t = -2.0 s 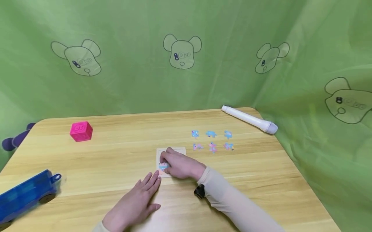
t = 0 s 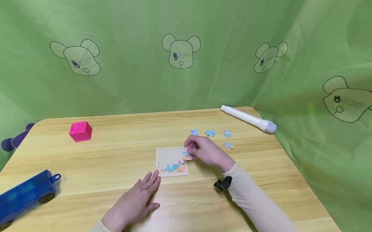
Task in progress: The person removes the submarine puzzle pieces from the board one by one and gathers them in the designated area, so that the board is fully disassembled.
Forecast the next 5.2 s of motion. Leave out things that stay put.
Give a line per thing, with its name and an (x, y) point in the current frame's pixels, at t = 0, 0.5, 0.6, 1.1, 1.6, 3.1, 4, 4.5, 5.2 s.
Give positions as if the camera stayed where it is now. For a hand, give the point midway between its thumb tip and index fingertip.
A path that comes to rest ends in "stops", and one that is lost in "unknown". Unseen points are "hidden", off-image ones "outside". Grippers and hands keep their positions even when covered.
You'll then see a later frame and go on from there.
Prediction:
orange, blue and pink puzzle piece: (188, 155) (199, 160) stops
turquoise puzzle piece: (173, 168) (173, 168) (173, 168) (173, 168) (173, 168) (172, 167) (194, 158) (213, 156) (215, 158)
right hand: (196, 149) (207, 155) (208, 154) (205, 154) (185, 162) (179, 166) (203, 155) (222, 153) (223, 155)

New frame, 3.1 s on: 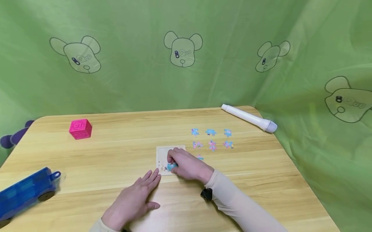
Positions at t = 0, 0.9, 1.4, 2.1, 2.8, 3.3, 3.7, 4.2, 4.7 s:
turquoise puzzle piece: (172, 166) (194, 157) (214, 156) (215, 157) hidden hidden (216, 157) stops
right hand: (180, 165) (204, 154) (223, 152) (223, 154) (207, 156) (192, 162) (187, 166) (189, 167) (188, 163)

